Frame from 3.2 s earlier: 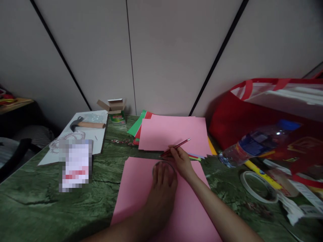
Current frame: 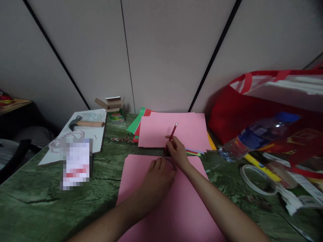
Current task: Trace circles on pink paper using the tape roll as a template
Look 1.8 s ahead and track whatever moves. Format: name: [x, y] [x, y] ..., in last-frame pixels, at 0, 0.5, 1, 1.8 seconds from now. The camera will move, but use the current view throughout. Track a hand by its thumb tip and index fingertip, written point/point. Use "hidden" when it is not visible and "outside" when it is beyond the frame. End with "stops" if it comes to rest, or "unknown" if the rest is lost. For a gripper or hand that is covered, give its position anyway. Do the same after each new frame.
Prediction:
red pencil: [171, 138] [186, 151] [200, 165] [201, 196]
right hand: [167, 142]/[165, 138] [178, 152]/[178, 154] [190, 165]/[188, 164] [189, 187]/[183, 181]

